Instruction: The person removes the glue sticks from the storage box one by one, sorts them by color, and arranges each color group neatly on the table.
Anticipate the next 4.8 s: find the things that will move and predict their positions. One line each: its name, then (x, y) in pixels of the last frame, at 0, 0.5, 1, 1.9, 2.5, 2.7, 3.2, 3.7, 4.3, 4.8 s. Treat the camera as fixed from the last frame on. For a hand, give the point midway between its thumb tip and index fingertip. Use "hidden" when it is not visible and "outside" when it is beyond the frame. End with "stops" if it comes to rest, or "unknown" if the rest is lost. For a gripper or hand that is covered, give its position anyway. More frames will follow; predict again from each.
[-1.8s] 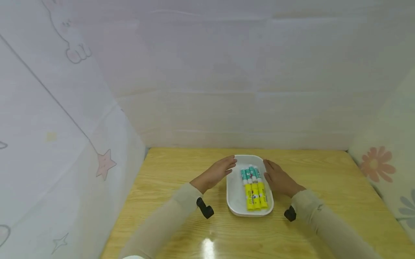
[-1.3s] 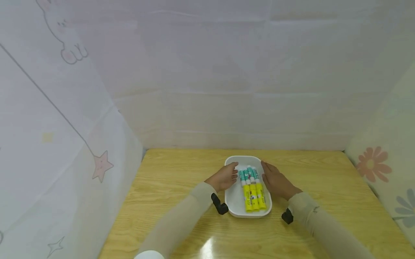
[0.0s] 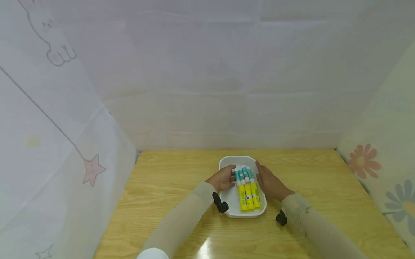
teal and white glue stick: (237, 178) (237, 178) (238, 177) (240, 176) (241, 176) (240, 176) (240, 175) (239, 168) (221, 160) (213, 165)
left hand: (230, 170) (232, 168) (233, 171) (233, 173) (233, 173) (233, 173) (233, 172) (232, 163) (215, 157) (207, 161)

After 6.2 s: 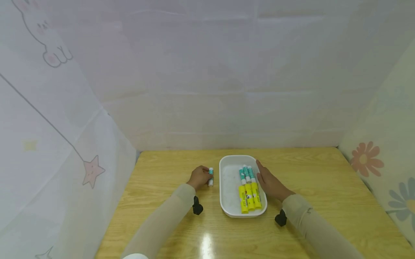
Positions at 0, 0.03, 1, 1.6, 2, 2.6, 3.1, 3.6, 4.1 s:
left hand: (206, 173) (206, 173) (203, 166) (219, 156) (229, 167) (231, 168) (233, 169) (235, 172) (235, 172)

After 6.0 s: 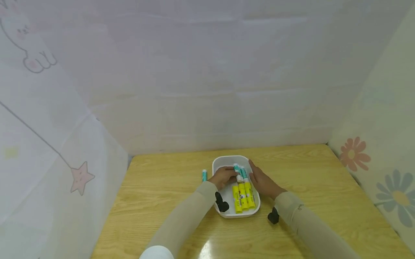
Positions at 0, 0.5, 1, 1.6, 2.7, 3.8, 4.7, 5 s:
teal and white glue stick: (237, 173) (237, 167) (230, 160) (207, 160) (199, 174) (200, 179) stops
left hand: (231, 171) (231, 165) (223, 158) (201, 157) (191, 171) (194, 176) (192, 175) (192, 170)

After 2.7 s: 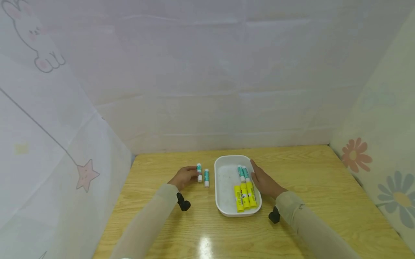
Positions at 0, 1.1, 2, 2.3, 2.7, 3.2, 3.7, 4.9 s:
left hand: (193, 170) (195, 175) (193, 174) (193, 169) (200, 157) (220, 162) (225, 167) (229, 167)

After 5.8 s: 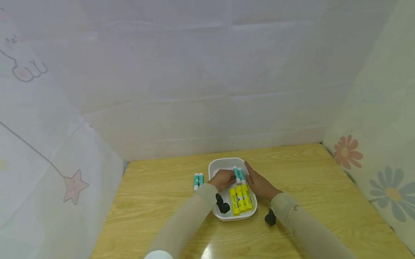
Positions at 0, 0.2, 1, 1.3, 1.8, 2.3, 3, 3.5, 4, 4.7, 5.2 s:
teal and white glue stick: (237, 175) (237, 174) (236, 174) (237, 174) (237, 174) (237, 174) (233, 165) (214, 158) (199, 165) (192, 177) (193, 181)
left hand: (230, 173) (230, 173) (230, 174) (231, 174) (231, 175) (231, 174) (228, 165) (207, 158) (192, 165) (184, 175) (186, 180)

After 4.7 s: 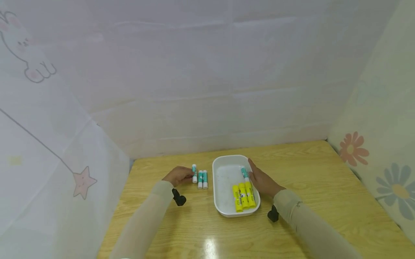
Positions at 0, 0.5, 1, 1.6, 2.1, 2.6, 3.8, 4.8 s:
left hand: (188, 172) (190, 177) (190, 178) (190, 177) (191, 170) (201, 161) (228, 167) (233, 170)

